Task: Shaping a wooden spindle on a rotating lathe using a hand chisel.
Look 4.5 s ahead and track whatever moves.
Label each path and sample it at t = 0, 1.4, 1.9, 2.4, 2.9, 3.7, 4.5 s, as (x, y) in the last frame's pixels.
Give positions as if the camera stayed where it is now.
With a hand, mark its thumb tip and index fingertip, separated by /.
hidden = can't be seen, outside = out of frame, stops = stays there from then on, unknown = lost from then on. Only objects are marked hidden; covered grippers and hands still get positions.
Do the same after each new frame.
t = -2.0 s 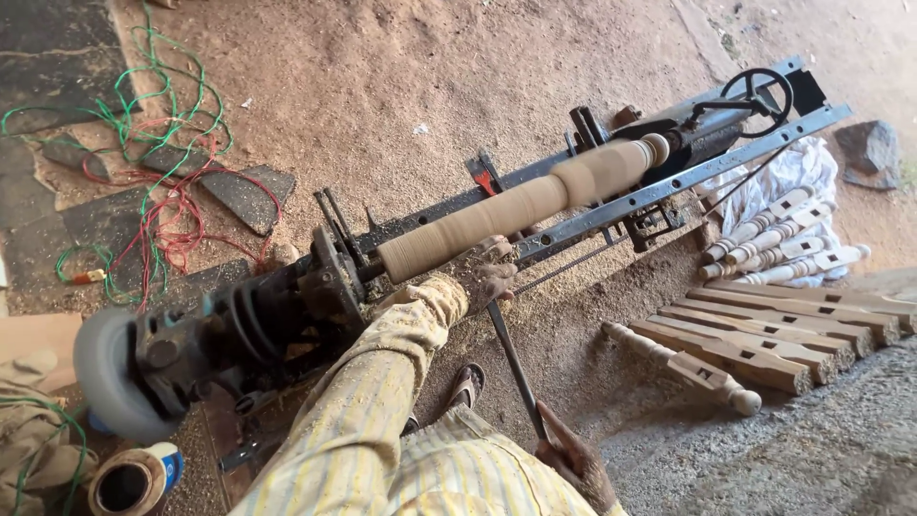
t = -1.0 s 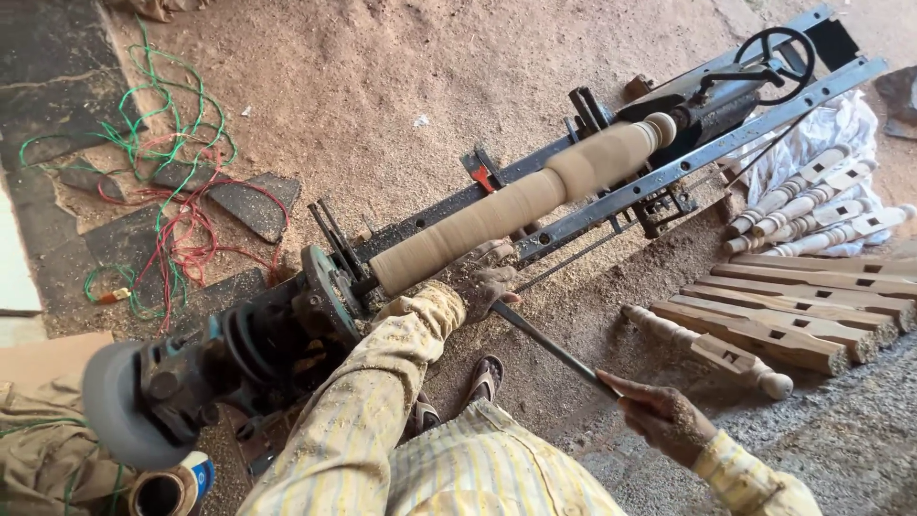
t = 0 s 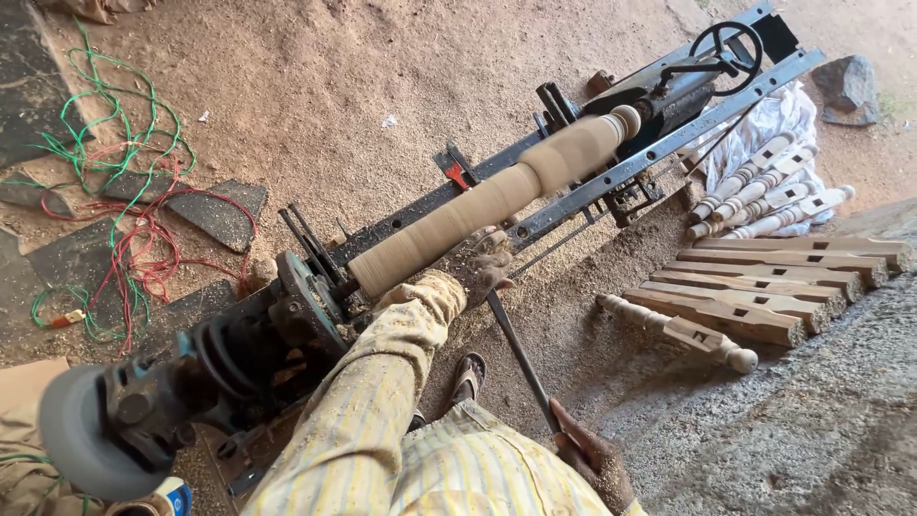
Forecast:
long metal turning chisel: (520, 355) (536, 347) (540, 350) (548, 343) (568, 318) (556, 340) (565, 335)
left hand: (510, 292)/(508, 256) (524, 289)/(526, 246) (535, 288)/(530, 246) (527, 295)/(515, 260) (530, 292)/(515, 259) (535, 285)/(522, 260) (554, 272)/(553, 230)
right hand: (559, 444)/(559, 409) (589, 420)/(580, 388) (578, 432)/(577, 399) (598, 417)/(591, 388) (641, 369)/(615, 339) (608, 413)/(599, 381) (615, 414)/(608, 381)

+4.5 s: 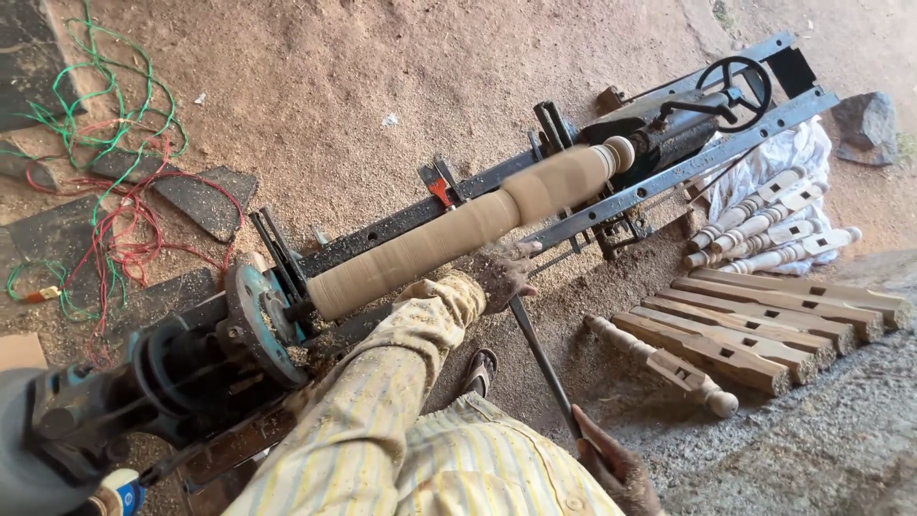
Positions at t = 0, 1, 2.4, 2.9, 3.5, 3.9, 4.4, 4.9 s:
long metal turning chisel: (542, 360) (559, 335) (536, 347) (560, 337) (590, 321) (583, 323) (552, 345) (550, 344)
left hand: (539, 291)/(543, 248) (536, 306)/(521, 266) unknown
right hand: (581, 451)/(579, 414) (632, 383)/(607, 354) (569, 430)/(569, 399) (610, 418)/(600, 383) (658, 372)/(634, 347) (648, 391)/(625, 359) (595, 426)/(591, 392) (581, 427)/(581, 393)

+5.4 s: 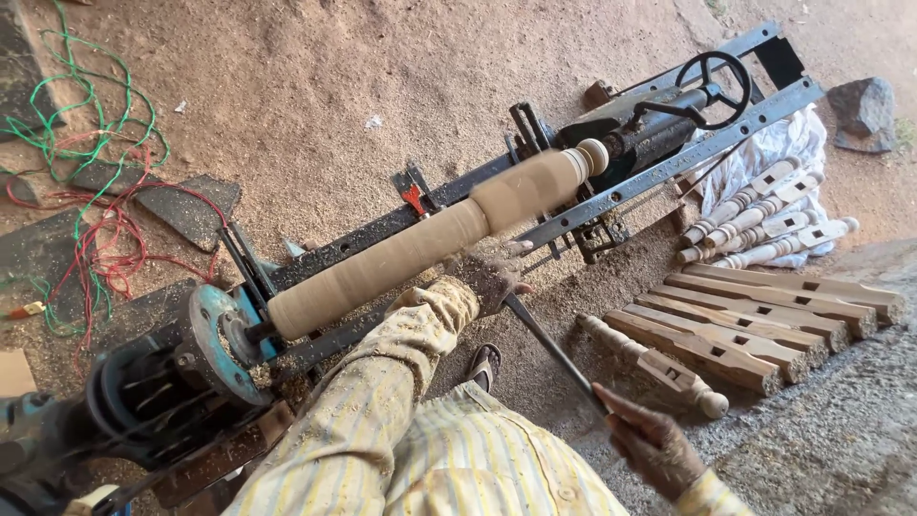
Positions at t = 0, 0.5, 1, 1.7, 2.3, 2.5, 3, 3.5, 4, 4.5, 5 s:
long metal turning chisel: (552, 347) (553, 348) (538, 360) (548, 351) (564, 335) (551, 347) (533, 355) (529, 361) (531, 356) (538, 352) (554, 344)
right hand: (609, 429)/(594, 394) (610, 429)/(593, 396) (577, 446)/(576, 408) (601, 435)/(586, 398) (631, 400)/(608, 371) (611, 425)/(595, 388) (572, 444)/(570, 407) (551, 446)/(556, 412) (556, 448)/(555, 408) (586, 435)/(575, 395) (614, 417)/(598, 385)

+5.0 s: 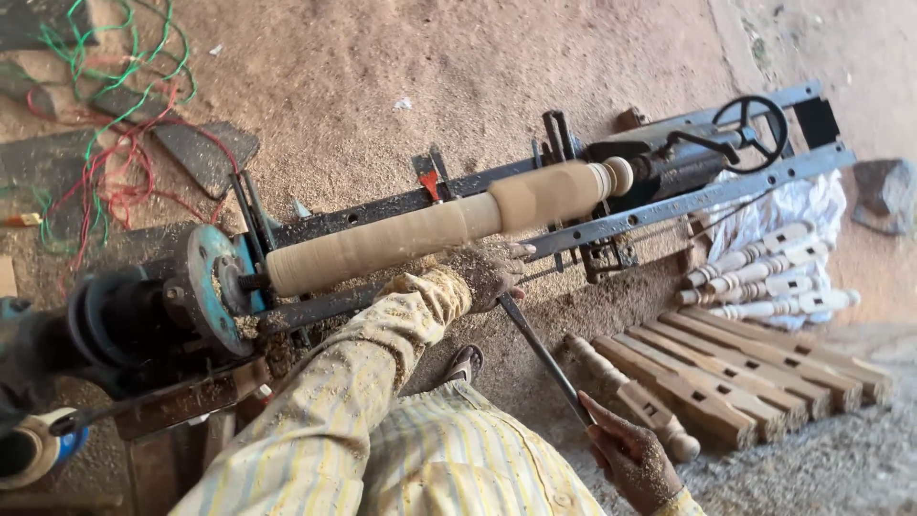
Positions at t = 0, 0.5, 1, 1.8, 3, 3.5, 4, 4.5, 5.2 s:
long metal turning chisel: (543, 354) (551, 355) (545, 351) (516, 363) (531, 355) (554, 345) (530, 359) (505, 368) (528, 357)
right hand: (590, 438)/(580, 402) (626, 421)/(603, 397) (661, 416)/(615, 395) (559, 452)/(555, 412) (578, 437)/(566, 398) (616, 402)/(593, 369) (581, 440)/(566, 402) (535, 458)/(537, 425) (570, 445)/(558, 402)

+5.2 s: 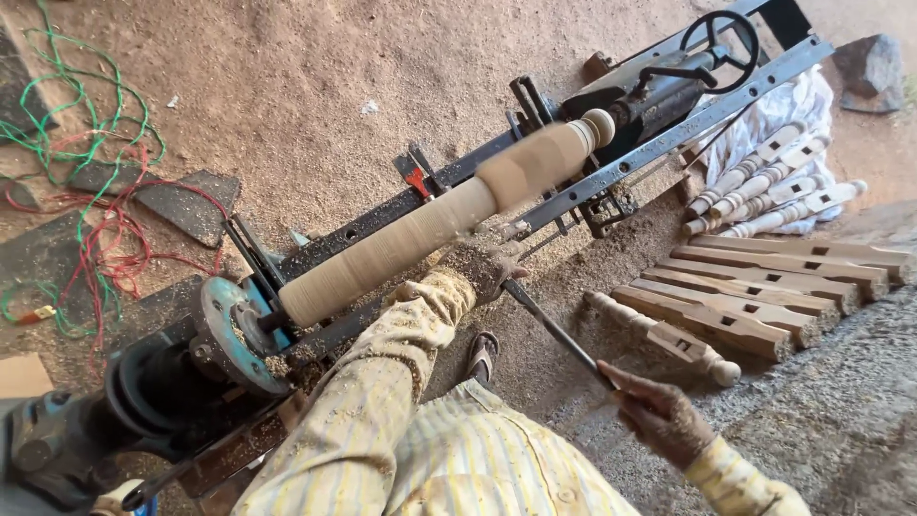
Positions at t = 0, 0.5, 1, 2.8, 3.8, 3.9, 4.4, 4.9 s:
long metal turning chisel: (556, 331) (568, 315) (548, 338) (543, 331) (511, 363) (509, 362) (514, 362) (523, 356)
right hand: (616, 406)/(595, 368) (639, 369)/(611, 340) (600, 420)/(586, 386) (619, 392)/(594, 359) (548, 455)/(550, 422) (543, 456)/(545, 423) (553, 458)/(545, 424) (588, 426)/(569, 390)

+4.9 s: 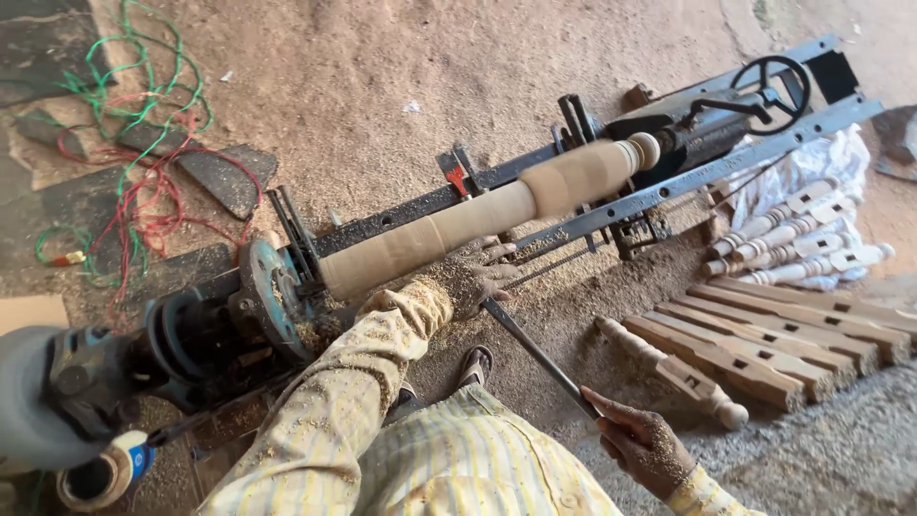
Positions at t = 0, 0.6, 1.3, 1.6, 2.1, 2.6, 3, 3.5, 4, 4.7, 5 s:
long metal turning chisel: (537, 354) (537, 353) (517, 366) (528, 358) (526, 358) (515, 360) (519, 365) (517, 357) (505, 373) (497, 371) (514, 368)
left hand: (510, 306)/(515, 272) (508, 308)/(518, 271) (515, 300)/(524, 262) (513, 299)/(522, 265) (510, 295)/(515, 263) (516, 295)/(522, 262) (502, 311)/(516, 267) (481, 314)/(493, 283) (491, 312)/(503, 273) (500, 302)/(508, 268) (497, 300)/(506, 266)
right hand: (597, 429)/(582, 392) (604, 427)/(585, 391) (547, 460)/(549, 427) (571, 454)/(562, 416) (571, 442)/(561, 404) (548, 458)/(549, 423) (566, 451)/(557, 414) (584, 421)/(564, 388) (552, 464)/(549, 429) (522, 473)/(525, 433) (556, 458)/(544, 417)

